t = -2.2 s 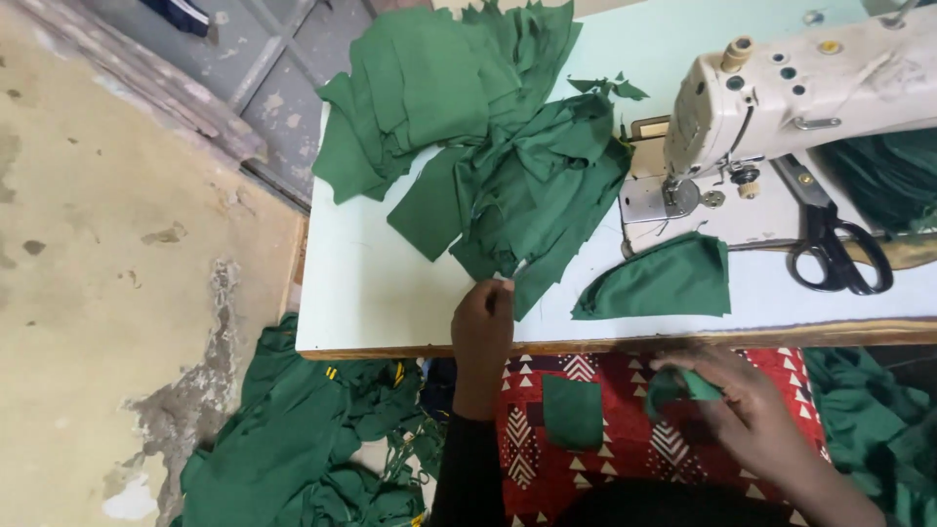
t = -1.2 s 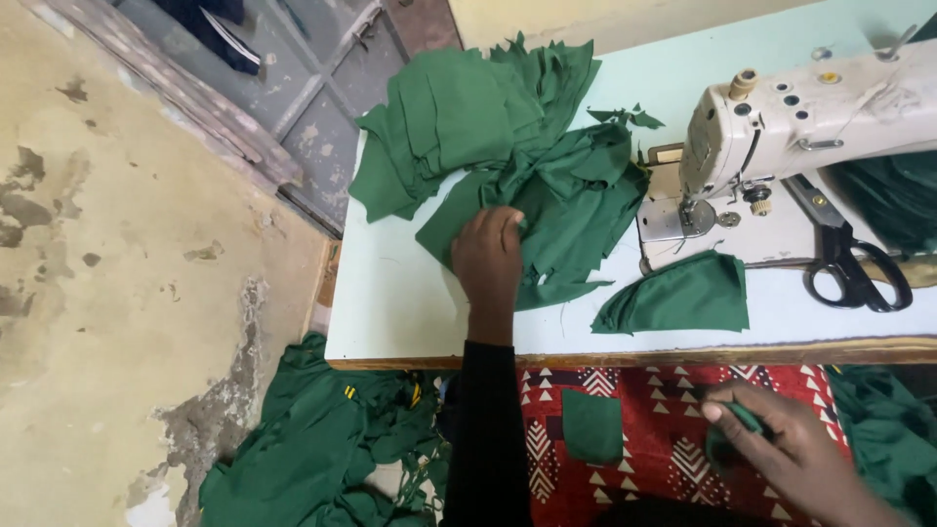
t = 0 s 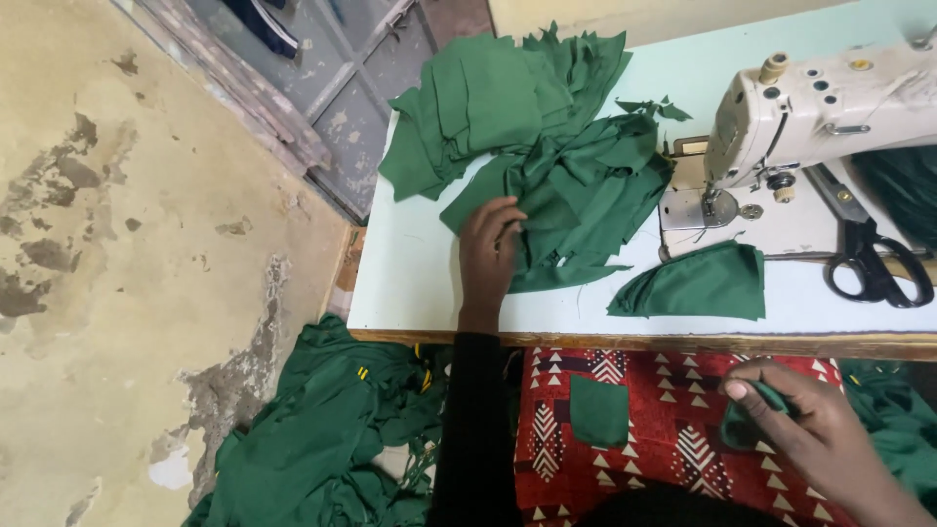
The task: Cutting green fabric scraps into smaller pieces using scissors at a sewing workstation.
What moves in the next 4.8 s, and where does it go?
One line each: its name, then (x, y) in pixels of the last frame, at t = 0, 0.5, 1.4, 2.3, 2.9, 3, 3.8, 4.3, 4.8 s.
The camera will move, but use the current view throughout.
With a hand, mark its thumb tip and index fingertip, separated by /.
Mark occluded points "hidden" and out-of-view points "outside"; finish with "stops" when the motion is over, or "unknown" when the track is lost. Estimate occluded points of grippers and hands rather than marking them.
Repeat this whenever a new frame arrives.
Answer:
green fabric piece: (750, 416) (726, 393) (704, 274) hidden hidden hidden hidden hidden hidden
green fabric piece: hidden hidden hidden (739, 337) (680, 274) (687, 274) hidden hidden hidden
green fabric piece: hidden hidden hidden hidden hidden hidden (634, 345) (731, 355) (760, 362)
left hand: (513, 227)/(521, 223) (718, 346)/(724, 328) (639, 286)/(632, 277) (711, 332)/(701, 338) (624, 279)/(614, 265) (604, 278)/(602, 256) (600, 304)/(577, 276) (532, 221)/(527, 233) (625, 273)/(640, 275)
right hand: (737, 395)/(721, 393) (727, 366)/(713, 360) (740, 244)/(760, 260) (736, 310)/(738, 320) (705, 251)/(728, 243) (710, 249)/(748, 237) (661, 358)/(664, 368) (740, 371)/(735, 363) (735, 353)/(712, 306)

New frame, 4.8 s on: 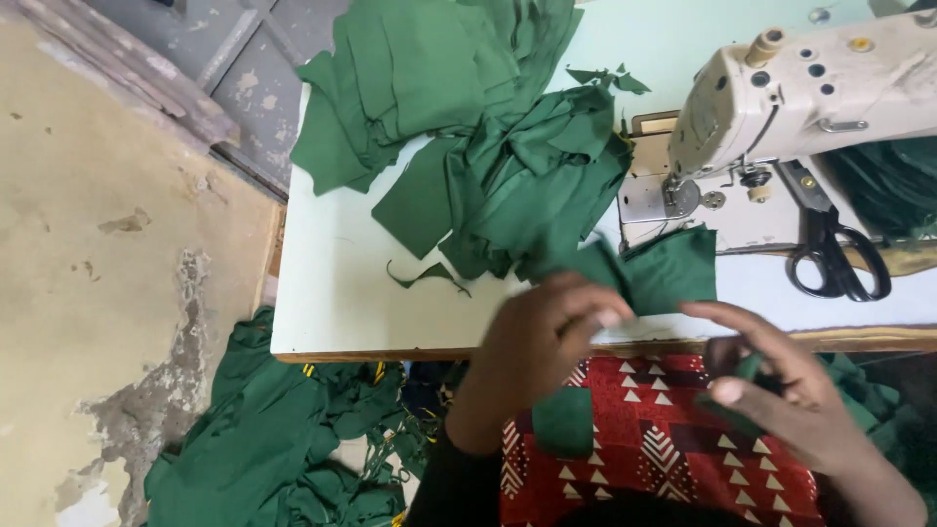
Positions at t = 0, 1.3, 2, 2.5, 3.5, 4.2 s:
black-handled scissors: (820, 228) (820, 228) (820, 228) (822, 230) (763, 454) (763, 466)
stack of triangular green fabric pieces: (663, 271) (663, 271) (658, 278) (680, 272) (679, 342) (688, 355)
green fabric piece: (739, 392) (746, 390) (664, 272) hidden hidden hidden
left hand: (592, 302)/(609, 302) (730, 387)/(717, 361) (597, 289)/(590, 279) (632, 309)/(630, 275) (680, 357)/(675, 349) (694, 369)/(691, 367)
right hand: (713, 382)/(685, 324) (728, 359)/(719, 348) (701, 231)/(712, 223) (824, 280)/(850, 249) (770, 506)/(738, 464) (751, 513)/(740, 490)

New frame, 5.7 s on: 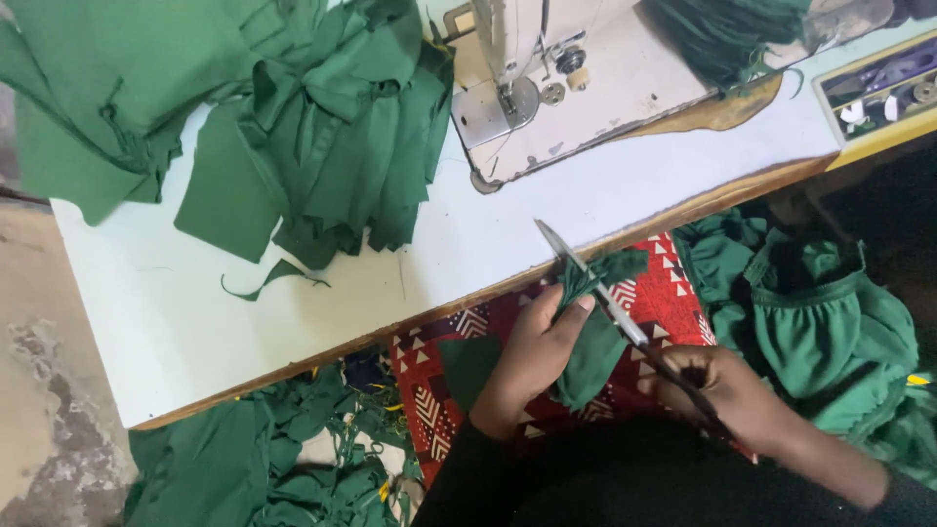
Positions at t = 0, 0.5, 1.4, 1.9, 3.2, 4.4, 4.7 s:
black-handled scissors: (647, 351) (680, 116) (691, 107) (675, 96) (647, 85) stops
stack of triangular green fabric pieces: (590, 337) (664, 238) outside hidden hidden hidden hidden
heap of crumpled green fabric scraps: (344, 135) (344, 135) (344, 135) (344, 135) (344, 135) (344, 135) (352, 117)
green fabric piece: hidden hidden hidden hidden (495, 191) (547, 341) (548, 361)
left hand: (592, 294)/(592, 283) (635, 198)/(631, 218) outside (551, 213)/(561, 204) (505, 284)/(471, 254) (209, 252)/(192, 243) (304, 151)/(300, 153)
right hand: (654, 381)/(669, 394) (699, 161)/(705, 133) outside (659, 203)/(667, 134) (475, 216)/(498, 206) (575, 356)/(580, 347) (570, 362)/(582, 352)

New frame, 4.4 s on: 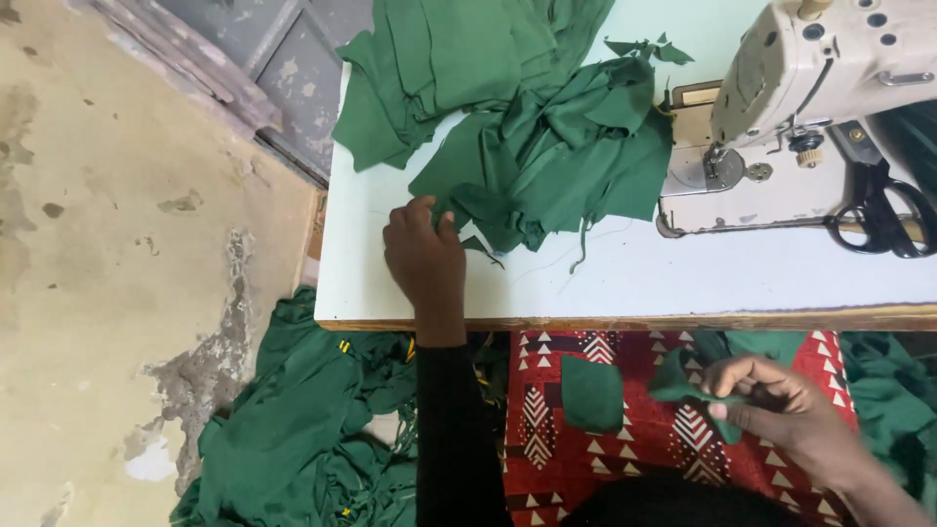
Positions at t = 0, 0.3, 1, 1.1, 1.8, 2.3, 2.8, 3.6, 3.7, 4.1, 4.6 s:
heap of crumpled green fabric scraps: (571, 154) (576, 151) (580, 150) (583, 152) (592, 154) (581, 156) (589, 143) (578, 161) stops
green fabric piece: (691, 388) (690, 405) (739, 416) (753, 418) (772, 418) (721, 332) (696, 255) outside (844, 389) (718, 401) (790, 375)
left hand: (449, 214)/(442, 204) (538, 165)/(534, 165) (592, 210)/(578, 192) (591, 211)/(581, 198) (511, 87)/(524, 105) (684, 286)/(695, 253) (574, 132)/(561, 133) (199, 420)/(224, 422) (214, 413)/(255, 408) (629, 338)/(639, 334) (717, 322)/(728, 288)
right hand: (716, 412)/(726, 404) (713, 413)/(731, 407) (773, 376)/(739, 407) (779, 375)/(743, 404) (795, 379)/(759, 408) (745, 339)/(728, 315) (659, 246)/(655, 195) (872, 411)/(831, 432) (827, 311)/(783, 314) (683, 369)/(649, 348) (753, 371)/(749, 364)

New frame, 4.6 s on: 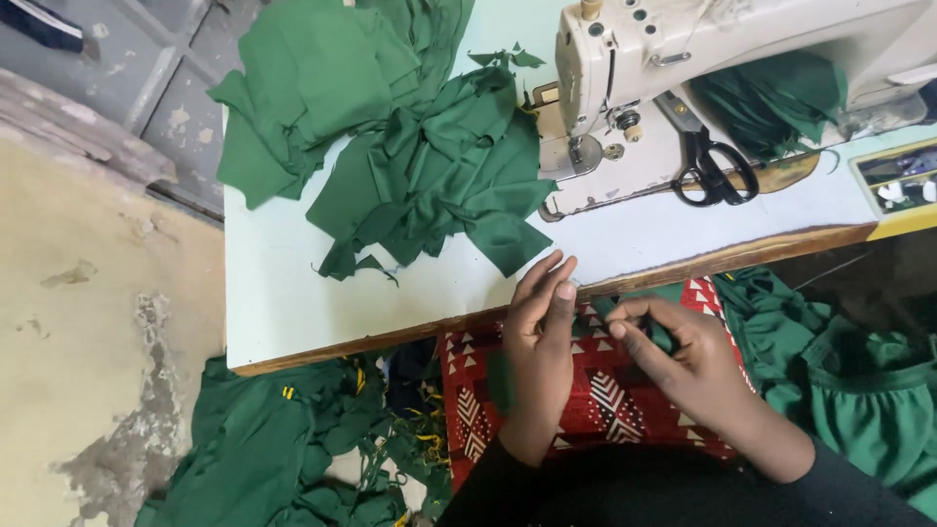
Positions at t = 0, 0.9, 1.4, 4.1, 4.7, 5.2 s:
heap of crumpled green fabric scraps: (447, 168) (447, 168) (447, 168) (451, 147) (445, 152) (460, 157)
green fabric piece: (644, 322) (605, 248) (593, 232) stops
left hand: (568, 288)/(576, 256) (568, 257)/(553, 254) (648, 283)/(644, 281) (524, 197)/(515, 193) (461, 203)/(461, 196) (502, 167)/(507, 169)
right hand: (612, 325)/(609, 320) (671, 219)/(669, 216) (650, 270)/(633, 263) unknown

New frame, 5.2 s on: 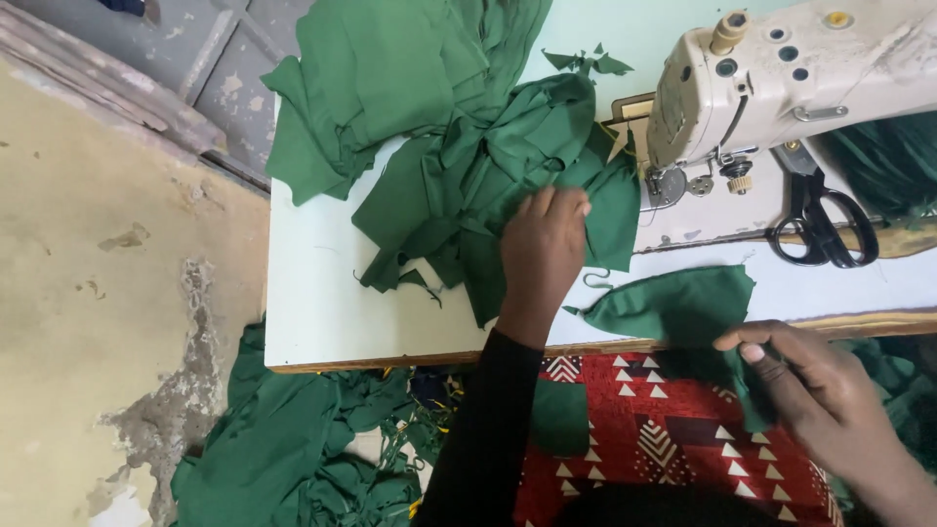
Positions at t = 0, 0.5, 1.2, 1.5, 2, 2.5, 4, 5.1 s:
green fabric piece: (750, 384) (762, 392) (693, 393) (687, 330) (689, 306) (679, 302) stops
green fabric piece: hidden hidden hidden hidden hidden (713, 381) (653, 431) (666, 485)
left hand: (578, 204)/(584, 205) (479, 118)/(475, 103) (663, 378)/(665, 399) (632, 327)/(626, 318) (645, 316)/(625, 301) (679, 371)/(693, 356) (645, 429)/(654, 402) (417, 184)/(426, 181)
right hand: (751, 353)/(722, 344) (764, 352)/(729, 354) (738, 373)/(725, 393) (742, 316)/(732, 303) (793, 322)/(798, 325) (731, 357)/(727, 347) (638, 417)/(616, 394) (713, 455)/(711, 450)

